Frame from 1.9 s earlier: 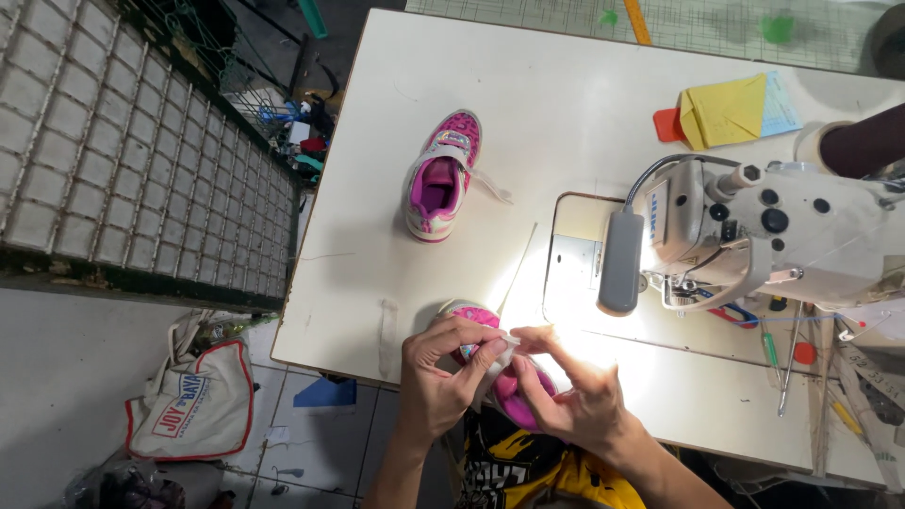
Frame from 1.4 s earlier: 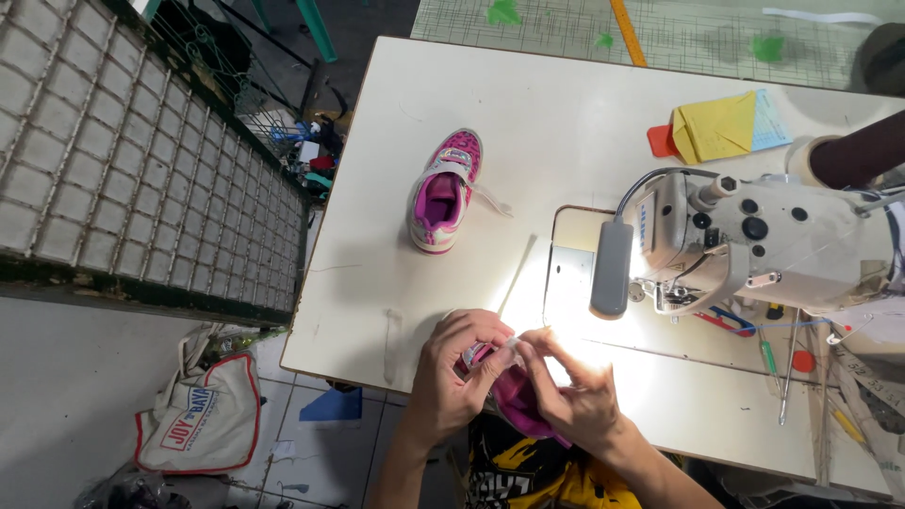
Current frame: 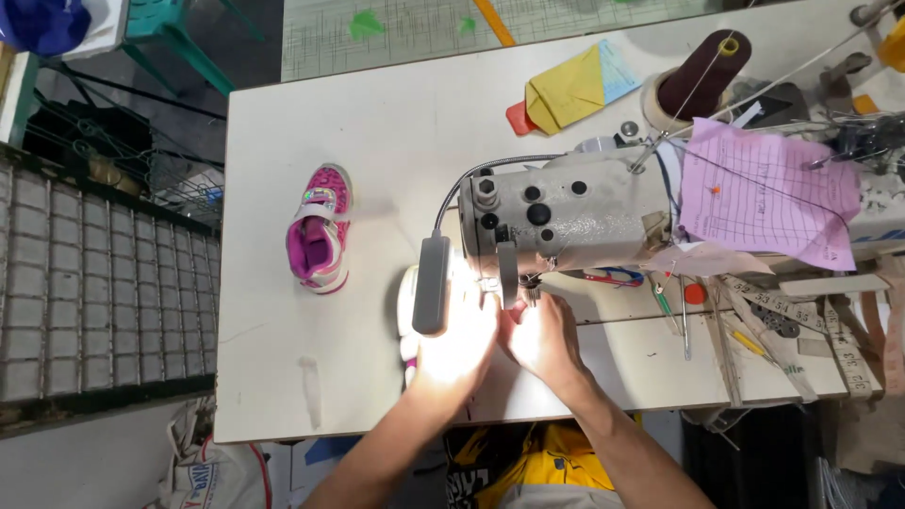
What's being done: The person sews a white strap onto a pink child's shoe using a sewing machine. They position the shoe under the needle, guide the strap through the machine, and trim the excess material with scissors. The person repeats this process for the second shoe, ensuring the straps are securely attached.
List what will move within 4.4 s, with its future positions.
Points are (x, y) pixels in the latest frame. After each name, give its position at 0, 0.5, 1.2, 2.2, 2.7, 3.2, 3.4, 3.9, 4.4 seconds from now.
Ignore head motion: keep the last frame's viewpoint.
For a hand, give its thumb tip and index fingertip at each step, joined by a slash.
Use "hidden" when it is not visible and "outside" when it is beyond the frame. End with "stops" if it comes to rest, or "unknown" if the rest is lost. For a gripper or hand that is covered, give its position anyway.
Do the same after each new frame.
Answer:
pink and white child's shoe: (416, 322) (418, 330) (410, 289) (415, 293) (419, 290) (410, 287) (412, 294) stops
left hand: (469, 316)/(480, 287) (440, 293)/(443, 304) (422, 249)/(423, 264) (435, 293)/(434, 263) (474, 313)/(483, 282) (465, 315)/(479, 273) (465, 321)/(480, 286) (474, 325)/(485, 281) (454, 324)/(481, 282)
right hand: (505, 315)/(516, 328) (521, 317)/(527, 315) (535, 350)/(529, 317) (511, 339)/(519, 317) (520, 349)/(532, 294) (517, 361)/(544, 315) (524, 336)/(535, 338) (753, 329)/(798, 300) (755, 328)/(823, 287)

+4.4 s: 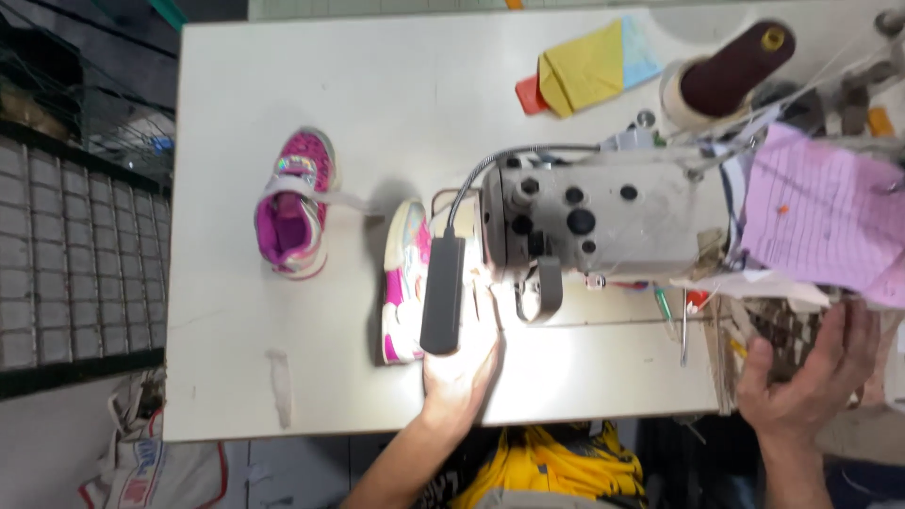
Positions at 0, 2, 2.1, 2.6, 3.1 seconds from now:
left hand: (442, 317)/(476, 274) (463, 308)/(470, 272) (449, 322)/(471, 275) (444, 318)/(473, 278) (418, 290)/(470, 266)
right hand: (761, 343)/(838, 308) (758, 331)/(771, 306) (760, 333)/(771, 307) (754, 346)/(845, 317) (756, 343)/(806, 311)

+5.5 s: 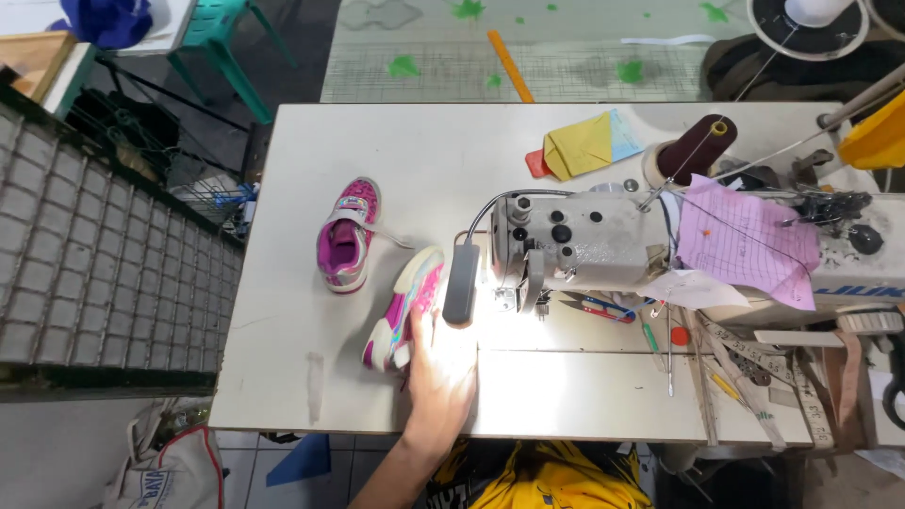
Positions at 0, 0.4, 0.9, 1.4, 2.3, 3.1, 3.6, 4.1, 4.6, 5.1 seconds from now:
pink and white child's shoe: (404, 308) (375, 382) (377, 379) (403, 401) (400, 406) (399, 403) (394, 410) (392, 395) (386, 399) (407, 397)
red and blue thread snips: (600, 307) (600, 307) (600, 307) (600, 307) (606, 317) (496, 351) (584, 327) (604, 331) stops
left hand: (468, 341)/(472, 313) (438, 392)/(447, 382) (443, 406)/(438, 384) (464, 356)/(453, 362) (460, 337)/(433, 356) (450, 332)/(430, 367) (418, 341)/(425, 334) (402, 391)/(389, 364) (370, 439)/(373, 400) (406, 426)/(396, 396)
right hand: (854, 363)/(864, 356) (622, 403)/(625, 386) (448, 385)/(456, 364) (467, 340)/(478, 350) (595, 328)/(587, 318) (463, 346)/(476, 374) (575, 338)/(587, 322) (435, 383)/(450, 364) (443, 379)/(450, 403) (434, 418)/(434, 360)

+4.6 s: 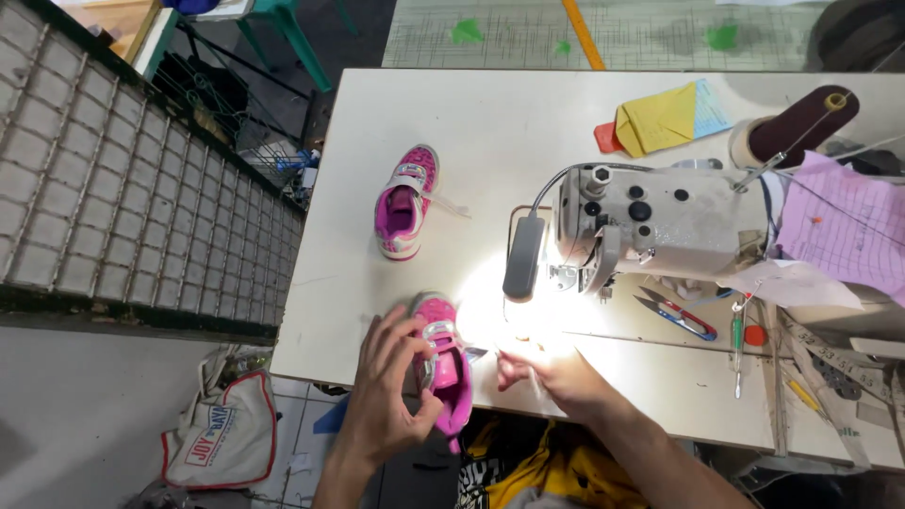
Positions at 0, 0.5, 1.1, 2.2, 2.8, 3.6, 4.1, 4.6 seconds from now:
pink and white child's shoe: (441, 362) (462, 363) (470, 371) (522, 491) (505, 498) (489, 503) (498, 489) (468, 434)
white strap: (488, 353) (486, 368) (556, 378) (557, 451) (550, 454) (557, 455) (554, 464) (556, 446)
left hand: (424, 399)/(429, 361) (460, 391)/(452, 360) (461, 381)/(463, 373) (530, 462)/(552, 469) (547, 466)/(547, 469) (537, 457)/(531, 468) (552, 465)/(541, 474) (513, 462)/(511, 444)
right hand: (498, 349)/(504, 374) (486, 386)/(490, 329) (619, 407)/(592, 377) (564, 489)/(576, 458) (550, 467)/(560, 449) (583, 451)/(586, 472) (561, 481)/(552, 471) (571, 442)/(590, 471)

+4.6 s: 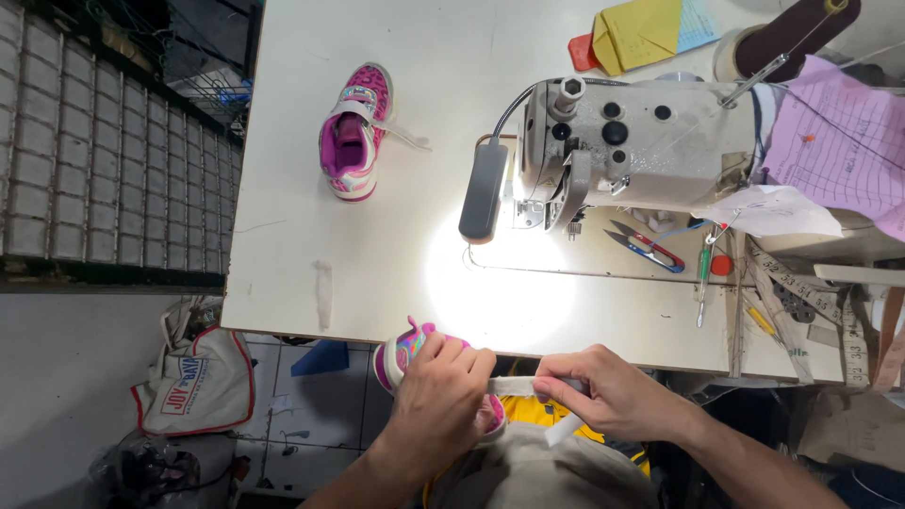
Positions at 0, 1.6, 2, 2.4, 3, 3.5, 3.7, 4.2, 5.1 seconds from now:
pink and white child's shoe: (431, 379) (423, 251) (434, 270) (439, 275) (439, 277) (452, 214) (458, 204) (482, 176) (512, 138)
white strap: (520, 386) (493, 322) (502, 321) (512, 320) (507, 318) (511, 269) (511, 269) (511, 269) hidden
left hand: (478, 403)/(476, 387) (508, 213)/(493, 182) (502, 330)/(496, 320) (470, 309)/(482, 306) (489, 314)/(482, 307) (502, 275)/(499, 270) (477, 261)/(433, 196) (474, 199)/(467, 166) (522, 141)/(533, 94)
right hand: (535, 382)/(554, 408) (506, 307)/(519, 311) (517, 310)/(524, 318) (524, 318)/(534, 338) (526, 325)/(517, 308) (520, 280)/(520, 284) (519, 286)/(520, 279) (523, 290)/(519, 277) (508, 305)/(545, 263)

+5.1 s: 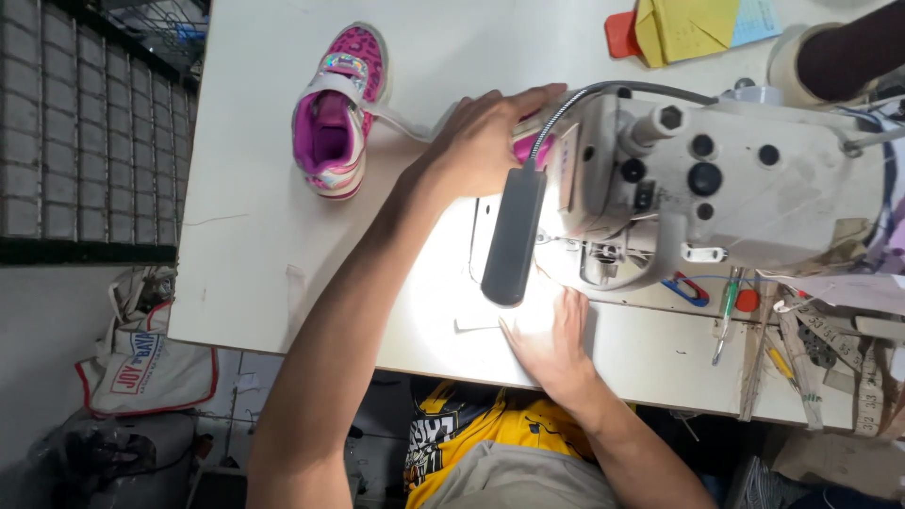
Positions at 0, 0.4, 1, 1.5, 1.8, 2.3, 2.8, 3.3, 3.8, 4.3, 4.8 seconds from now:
pink and white child's shoe: (534, 141) (539, 137) (519, 155) (445, 219) (434, 245) (425, 258) (414, 299) (519, 426) (507, 430) (494, 435) (550, 482)
white strap: hidden hidden hidden hidden (494, 301) (518, 318) (547, 341) (536, 352) (553, 345) (512, 358) (456, 360)
left hand: (547, 148)/(565, 89) (552, 158)/(577, 87) (498, 202)/(508, 104) (442, 267)/(402, 160) (440, 288)/(394, 195) (516, 289)/(519, 276) (506, 340)/(502, 335) (504, 405)/(488, 398) (542, 367)/(537, 361) (508, 377)/(506, 388) (437, 347)/(441, 350)
right hand: (504, 319)/(549, 276) (518, 313)/(554, 270) (507, 325)/(540, 283) (548, 315)/(538, 268) (539, 311)/(530, 294) (539, 313)/(531, 281) (589, 342)/(598, 370) (557, 336)/(574, 332) (570, 340)/(569, 345) (510, 415)/(500, 384) (512, 436)/(527, 444)

